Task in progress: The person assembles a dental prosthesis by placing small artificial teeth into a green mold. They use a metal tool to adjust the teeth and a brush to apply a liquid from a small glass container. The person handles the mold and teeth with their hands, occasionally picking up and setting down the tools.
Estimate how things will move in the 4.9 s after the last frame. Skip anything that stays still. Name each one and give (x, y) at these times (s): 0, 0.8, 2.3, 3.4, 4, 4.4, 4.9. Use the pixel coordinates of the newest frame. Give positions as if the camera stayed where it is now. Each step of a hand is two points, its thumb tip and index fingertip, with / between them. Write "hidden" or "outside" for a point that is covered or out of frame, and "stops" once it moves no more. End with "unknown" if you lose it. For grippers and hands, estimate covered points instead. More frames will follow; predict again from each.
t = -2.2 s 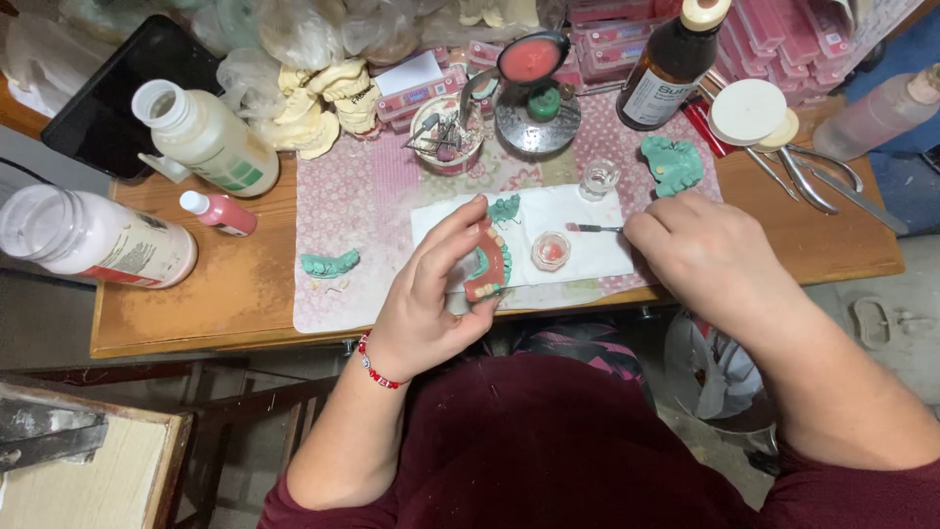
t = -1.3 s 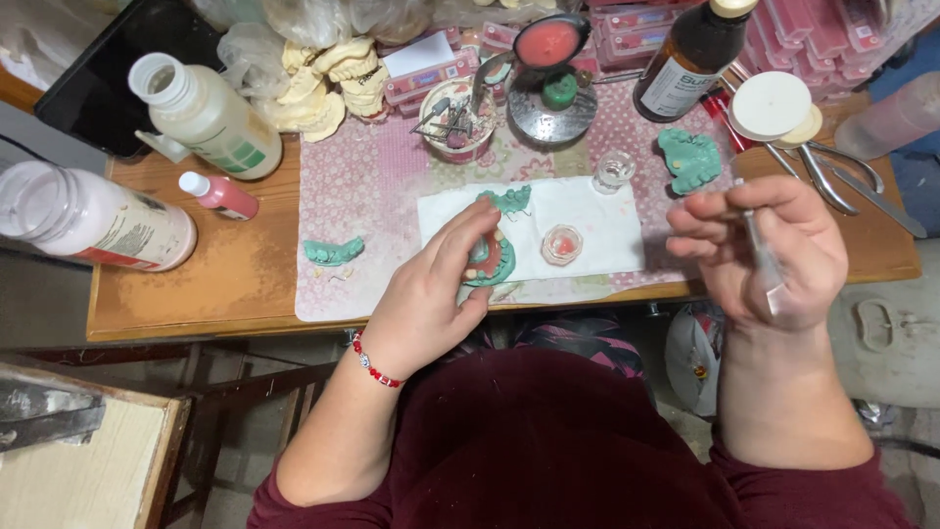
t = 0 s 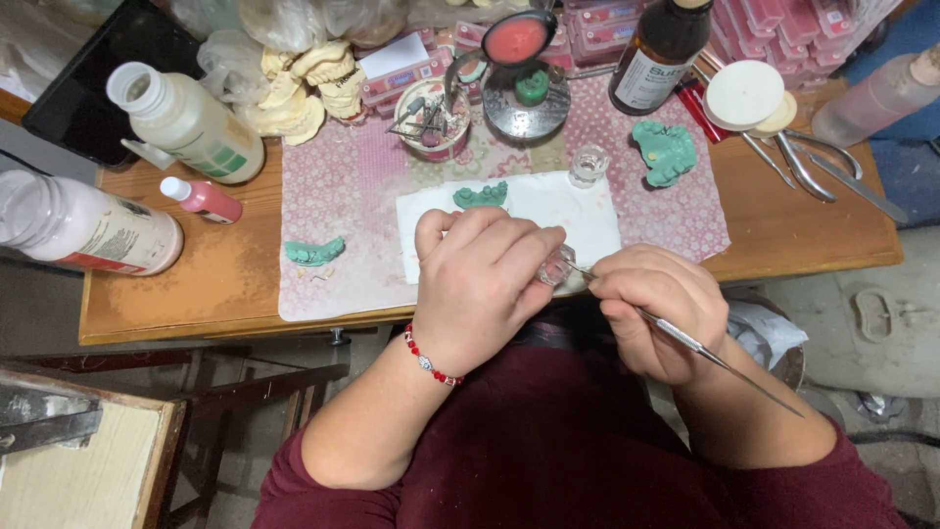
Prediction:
metal dental spatula: (679, 335) (676, 321) (653, 320) (747, 211) (677, 200) (733, 183) (666, 197)
small glass mixing cup with pink residue: (555, 264) (552, 277) (534, 272) (321, 180) (343, 188) stops
small lump of pink resin: hidden (551, 279) (530, 274) hidden (584, 165) (602, 143) (550, 200)
left hand: (551, 259)/(558, 242) (554, 267)/(555, 251) (546, 257)/(509, 258) (351, 196)/(306, 155) (361, 209)/(331, 168) (397, 193)/(361, 154) (585, 233)/(562, 172)
right hand: (606, 301)/(591, 290) (609, 304)/(597, 295) (595, 303)/(581, 300) (694, 177)/(682, 174) (642, 179)/(635, 181) (698, 158)/(680, 158) (676, 186)/(639, 192)

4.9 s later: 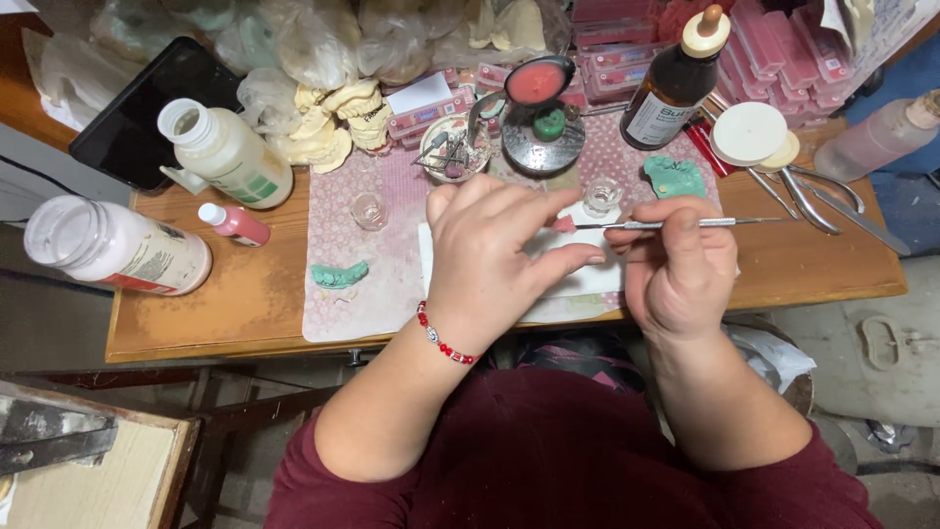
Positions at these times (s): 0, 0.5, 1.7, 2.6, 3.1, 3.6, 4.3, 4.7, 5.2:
metal dental spatula: (676, 223) (669, 226) (622, 255) (654, 251) stops
small green partial dental mold: (496, 223) (496, 223) (496, 223) (507, 223) (512, 214) (523, 206) (532, 210) stops
small lump of pink resin: (564, 225) hidden (453, 200) hidden hidden hidden hidden hidden hidden
left hand: (601, 256)/(578, 199) (561, 238)/(567, 217) (454, 203)/(457, 184) (489, 224)/(483, 227) (489, 221)/(488, 218) (507, 215)/(513, 192) (511, 218)/(518, 209) stops
right hand: (685, 213)/(649, 218) (684, 215)/(651, 218) (626, 254)/(606, 258) (521, 227)/(513, 210) (518, 214)/(508, 200) (537, 206)/(528, 189) (540, 207)/(533, 194) stops

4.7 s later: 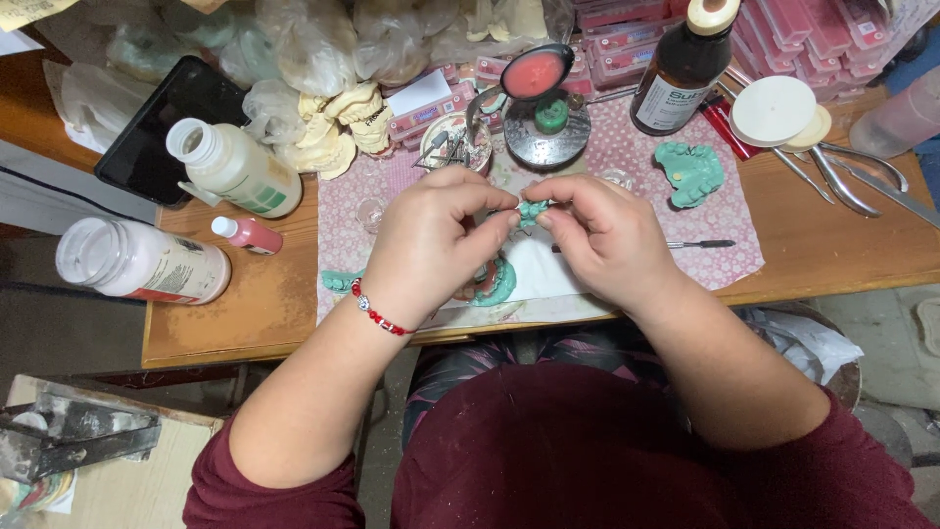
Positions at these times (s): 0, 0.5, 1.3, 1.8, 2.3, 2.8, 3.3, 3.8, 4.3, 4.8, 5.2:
green dental cast with pink partial denture: (491, 281) (491, 281) (491, 281) (491, 281) (491, 281) (491, 281) (483, 285) (494, 299) (497, 342) (488, 351) (479, 347)
small green partial dental mold: (530, 212) (534, 210) (562, 204) (561, 227) (542, 221) stops
small lump of pink resin: hidden hidden (558, 203) (558, 227) hidden hidden hidden hidden hidden (504, 232) (504, 232)
left hand: (509, 217)/(515, 205) (510, 213)/(518, 207) (462, 232)/(451, 167) (499, 324)/(452, 238) (498, 326)/(434, 243) (447, 344)/(392, 284) (473, 331)/(450, 286) (491, 324)/(477, 293) (489, 371)/(479, 331) (488, 377)/(472, 341) (477, 379)/(461, 335)
right hand: (540, 208)/(531, 193) (543, 209)/(534, 193) (590, 198)/(582, 184) (590, 229)/(584, 221) (551, 260)/(548, 235) (504, 304)/(456, 214) (490, 306)/(453, 246) (490, 343)/(473, 261) (515, 347)/(494, 306) (506, 365)/(488, 324) (498, 355)/(480, 321)

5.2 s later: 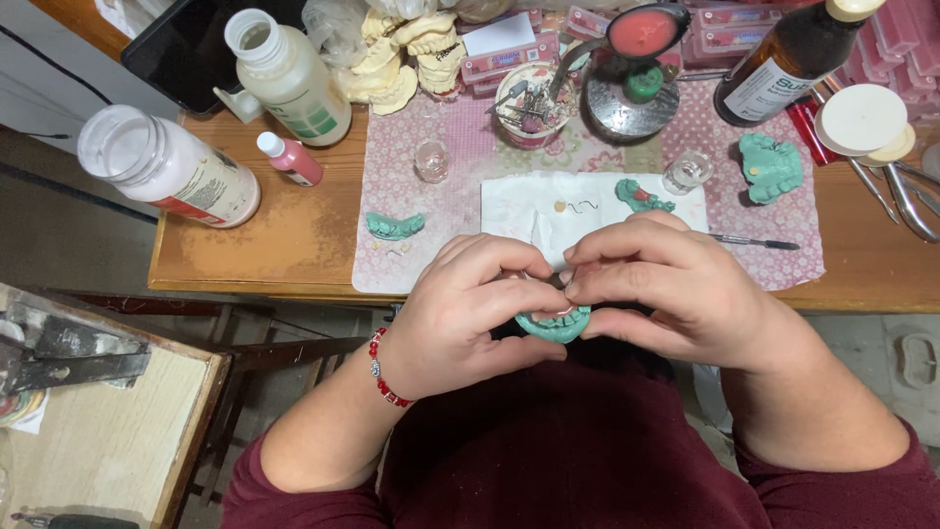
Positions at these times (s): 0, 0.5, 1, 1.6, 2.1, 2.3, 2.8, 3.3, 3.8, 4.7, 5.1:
green dental cast with pink partial denture: (554, 317) (558, 319) (561, 318) (555, 309) (546, 289) (540, 282) (543, 291) (549, 298) (554, 301) (412, 235) (375, 165)
left hand: (568, 350)/(559, 302) (526, 326)/(532, 296) (531, 321)/(538, 293) (524, 312)/(531, 285) (524, 310)/(488, 223) (545, 338)/(512, 222) (538, 344)/(530, 248) (542, 348)/(537, 242) (545, 349)/(542, 245) (427, 275)/(389, 215) (390, 201)/(358, 158)
right hand: (589, 329)/(574, 290) (597, 331)/(580, 297) (600, 329)/(584, 295) (589, 319)/(573, 287) (578, 317)/(588, 239) (577, 309)/(585, 242) (594, 298)/(571, 272) (599, 324)/(581, 295) (613, 319)/(582, 294) (607, 274)/(608, 195) (640, 245)/(664, 165)

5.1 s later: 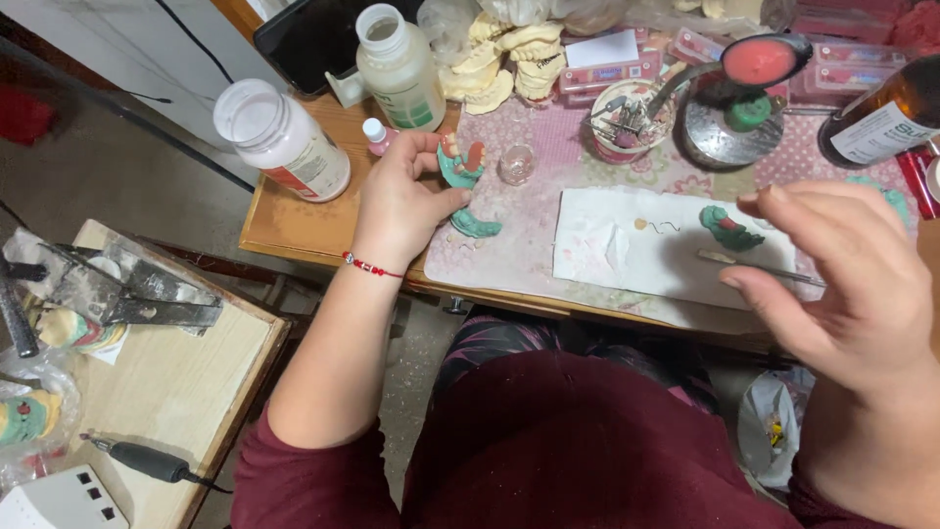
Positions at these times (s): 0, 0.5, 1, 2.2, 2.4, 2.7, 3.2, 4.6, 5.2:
green dental cast with pink partial denture: (461, 162) (463, 171) (463, 174) (455, 172) (457, 173) (459, 174) (468, 182) stops
metal dental spatula: (778, 273) (778, 273) (778, 273) (778, 273) (778, 273) (778, 273) (778, 273) (803, 273) (883, 270)
left hand: (467, 198)/(445, 153) (462, 195)/(437, 186) (421, 203)/(400, 221) (401, 212)/(408, 151) (399, 210)/(409, 154) (398, 214)/(407, 156) (459, 234)/(452, 206) (660, 225)/(651, 228) (775, 259)/(751, 259)
right hand: (725, 273)/(767, 196) (739, 274)/(793, 194) (792, 257)/(821, 201) (473, 161)/(457, 145) (467, 161)/(457, 150) (462, 161)/(460, 152) (861, 146)/(863, 103) (783, 267)/(794, 269) (754, 288)/(761, 270)

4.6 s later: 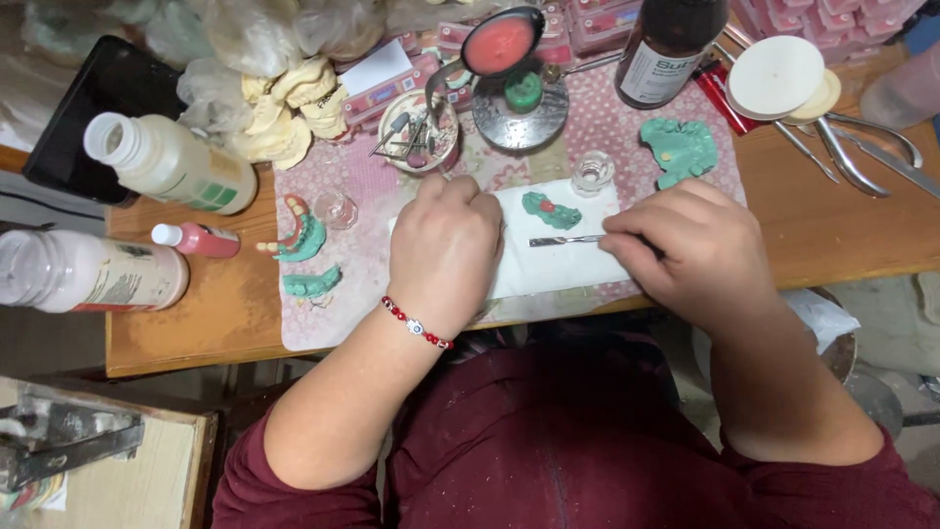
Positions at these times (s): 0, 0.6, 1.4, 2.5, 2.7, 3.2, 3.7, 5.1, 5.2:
metal dental spatula: (609, 238) (653, 224) (683, 214) stops
small artificial tooth: hidden hidden (546, 264) (537, 208) (536, 208) hidden hidden hidden hidden
left hand: (484, 221)/(475, 228) (550, 246)/(538, 249) (538, 257)/(538, 257) (533, 210)/(530, 207) (531, 211)/(526, 208) (526, 212)/(523, 213) (527, 211)/(529, 196) (532, 219)/(538, 201) (532, 220)/(538, 202)
right hand: (600, 232)/(613, 230) (570, 267)/(568, 248) (560, 265)/(557, 264) (581, 216)/(586, 205) (580, 217)/(586, 205) (557, 222)/(553, 207) (562, 215)/(554, 208) (566, 222)/(548, 212) (565, 224)/(552, 212)

